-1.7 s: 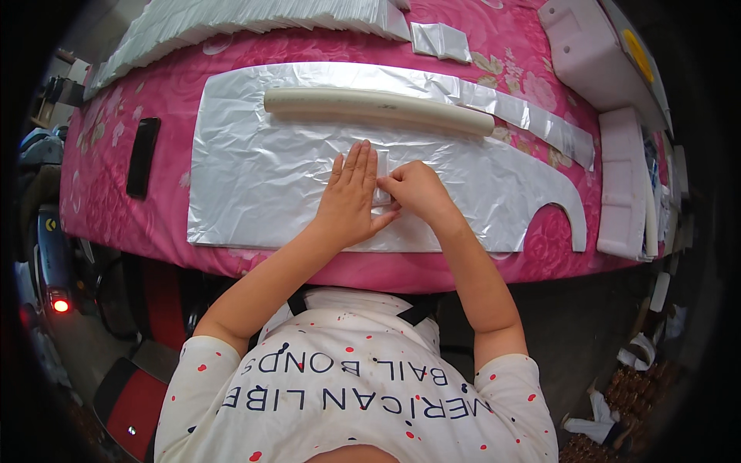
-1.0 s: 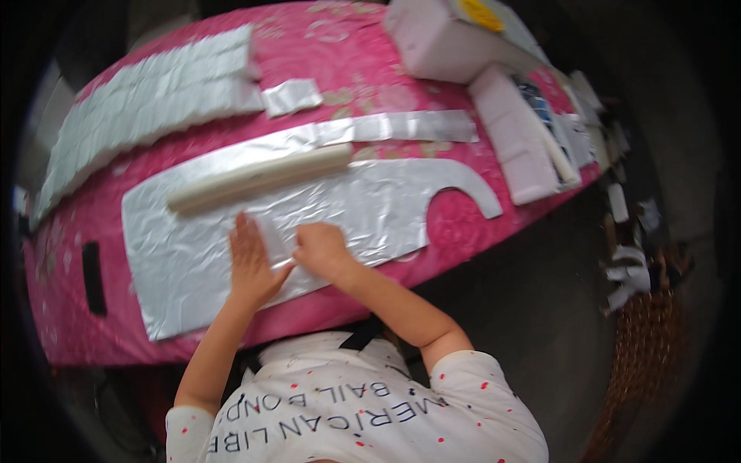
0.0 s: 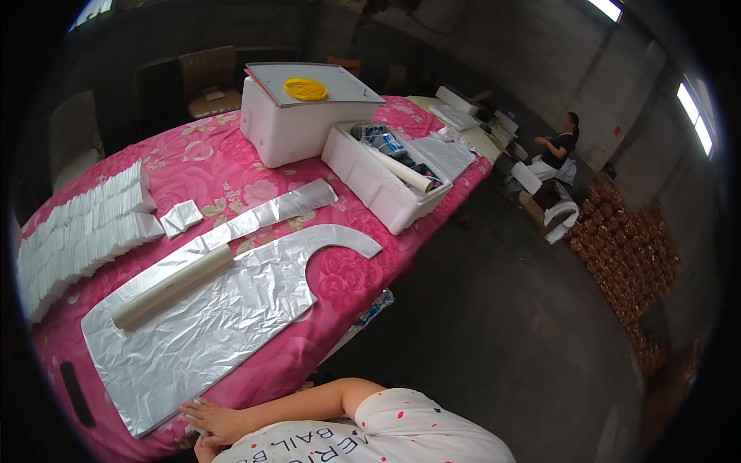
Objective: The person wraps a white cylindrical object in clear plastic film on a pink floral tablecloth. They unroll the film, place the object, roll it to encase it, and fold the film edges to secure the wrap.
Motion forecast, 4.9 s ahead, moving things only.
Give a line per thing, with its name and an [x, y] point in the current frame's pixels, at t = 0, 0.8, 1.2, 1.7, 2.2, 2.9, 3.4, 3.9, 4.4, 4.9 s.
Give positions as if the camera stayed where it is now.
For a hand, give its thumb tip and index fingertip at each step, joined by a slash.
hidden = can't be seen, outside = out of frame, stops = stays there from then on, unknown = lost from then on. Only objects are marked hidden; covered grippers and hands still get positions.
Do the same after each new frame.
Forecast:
white cylindrical tube: [173, 286] [173, 286] [173, 286] [194, 313] [222, 320] [226, 316] [218, 312] [228, 314] stops
thin clear plastic apron: [195, 426] [237, 233] [197, 212] stops
thin clear plastic apron: [197, 324] [197, 324] [197, 324] [197, 324] [197, 324] [216, 312] [205, 337] [199, 330] [199, 328] [198, 321]
left hand: [215, 436]/[219, 431] [209, 409]/[197, 394] [208, 402]/[193, 383] [213, 377]/[190, 347] [249, 346]/[225, 307] [252, 337]/[230, 302] [145, 362]/[149, 364] [192, 337]/[181, 315] [226, 333]/[212, 310] [227, 335]/[214, 310]
right hand: [210, 444]/[183, 414] [247, 228]/[245, 221] [202, 212]/[208, 200] [247, 331]/[242, 312] [315, 259]/[309, 246] [327, 242]/[331, 240] [250, 375]/[244, 358] [265, 380]/[283, 368] [213, 291]/[233, 303] [301, 181]/[295, 179]

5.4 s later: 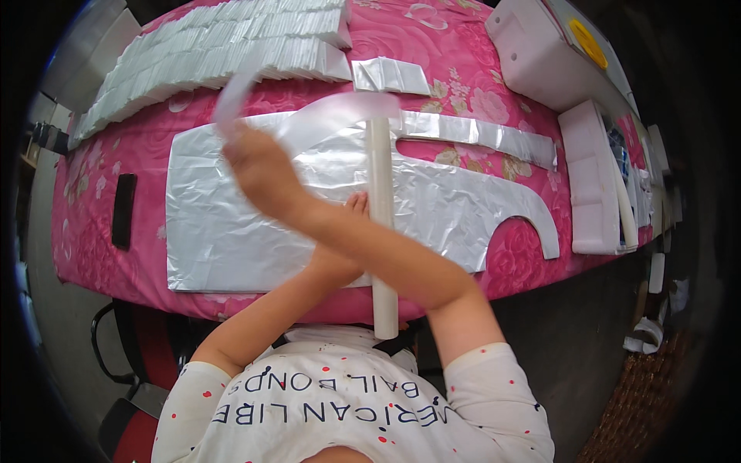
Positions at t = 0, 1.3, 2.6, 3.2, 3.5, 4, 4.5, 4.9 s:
white cylindrical tube: [381, 222] [319, 219] [234, 216] [278, 267] [277, 270] [281, 282] [306, 296] [321, 232]
thin clear plastic apron: [318, 191] [310, 200] [264, 183] [291, 244] [288, 248] [304, 242] [380, 195] [334, 201]
left hand: [368, 238]/[368, 201] [211, 159]/[246, 153] [214, 315]/[260, 293] [258, 324]/[264, 331] [260, 331]/[265, 331] [258, 335]/[264, 331] [248, 338]/[247, 317] [309, 283]/[309, 246]
right hand: [231, 152]/[230, 141] [282, 276]/[262, 236] [198, 194]/[208, 168] [367, 144]/[368, 139] [323, 162]/[322, 165] [344, 157]/[346, 161] [439, 126]/[437, 127] [372, 124]/[371, 128]

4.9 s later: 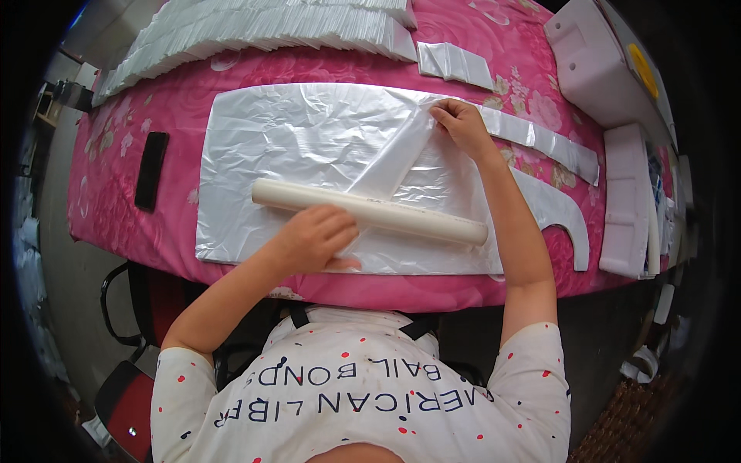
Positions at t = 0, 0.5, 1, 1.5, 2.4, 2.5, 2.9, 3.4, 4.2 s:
white cylindrical tube: [369, 212] [369, 212] [433, 177] [399, 234] [389, 124] stops
thin clear plastic apron: [380, 182] [383, 183] [374, 199] [377, 201] [374, 216] [376, 220] [378, 221] [380, 173] [383, 184]
left hand: [353, 265]/[359, 227] [363, 304]/[372, 247] [382, 314]/[386, 262] [376, 310]/[388, 266] [360, 295]/[361, 285] [357, 303]/[362, 279] [360, 290]/[367, 209] [378, 235]/[379, 187] [361, 215]/[380, 190]
right hand: [432, 110]/[428, 113] [436, 104]/[440, 95] [452, 196]/[452, 167] [430, 245]/[414, 224] [395, 251]/[369, 231] [396, 245]/[373, 225] [396, 235]/[383, 220] [389, 189]/[395, 204] [406, 192]/[387, 178]

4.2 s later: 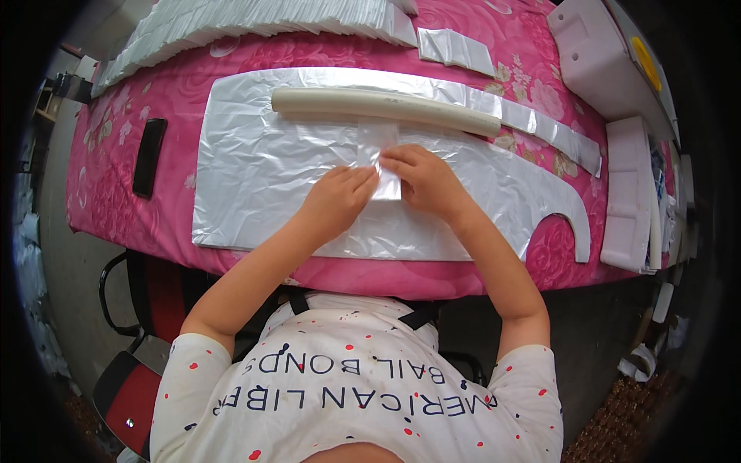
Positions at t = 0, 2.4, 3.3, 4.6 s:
white cylindrical tube: [388, 108] [388, 108] [391, 130] [451, 192]
thin clear plastic apron: [381, 168] [299, 268] [476, 55] [476, 55]
thin clear plastic apron: [338, 159] [338, 159] [338, 159] [446, 187]
left hand: [359, 200]/[378, 174] [302, 275]/[303, 263] [346, 245]/[350, 206] [458, 233]/[457, 205]
right hand: [404, 177]/[385, 162] [325, 259]/[326, 250] [440, 179]/[451, 150] [453, 236]/[459, 228]

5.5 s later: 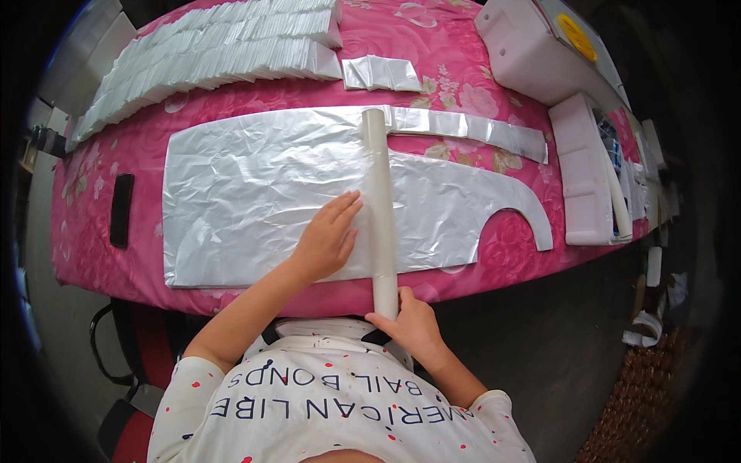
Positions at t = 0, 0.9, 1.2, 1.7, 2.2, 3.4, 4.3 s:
white cylindrical tube: [381, 212] [379, 213] [379, 213] [379, 213] [376, 213] [213, 222] [223, 225]
thin clear plastic apron: [324, 194] [325, 195] [325, 194] [316, 190] [321, 191] [206, 211] [213, 204]
left hand: [348, 232]/[356, 200] [358, 245]/[360, 200] [360, 246]/[360, 200] [368, 245]/[366, 201] [340, 175]/[336, 149] [169, 310]/[176, 288] [205, 334]/[250, 298]
right hand: [370, 314]/[396, 298] [502, 120]/[498, 112] [565, 110]/[558, 91] [196, 201]/[192, 184] [332, 232]/[322, 208] [221, 247]/[203, 219] [203, 171]/[216, 162]

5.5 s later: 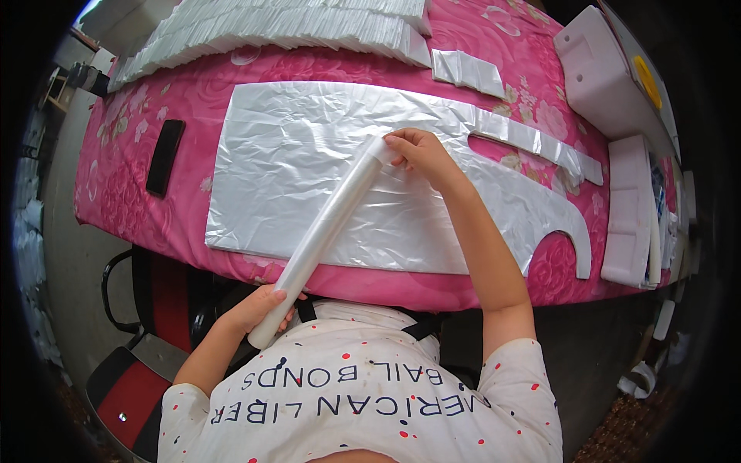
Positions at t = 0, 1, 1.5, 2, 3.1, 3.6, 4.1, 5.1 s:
white cylindrical tube: [321, 237] [345, 284] [379, 210] [379, 210] [403, 194] [409, 132] stops
thin clear plastic apron: [332, 218] [457, 202] [399, 189] [390, 190] [392, 210] [387, 211] [390, 229] [398, 183]
left hand: [285, 290]/[303, 300] [274, 320]/[280, 299] [360, 270]/[381, 239] [373, 297]/[380, 245] [373, 306]/[395, 266] [355, 297]/[381, 280] [359, 288]/[383, 263] [392, 245]/[393, 198]
right hand: [388, 139]/[385, 143] [531, 158]/[527, 156] [447, 130]/[445, 133] [434, 166]/[435, 150] [428, 211]/[421, 181] [431, 156]/[425, 126] [403, 253]/[388, 232] [405, 211]/[410, 212]

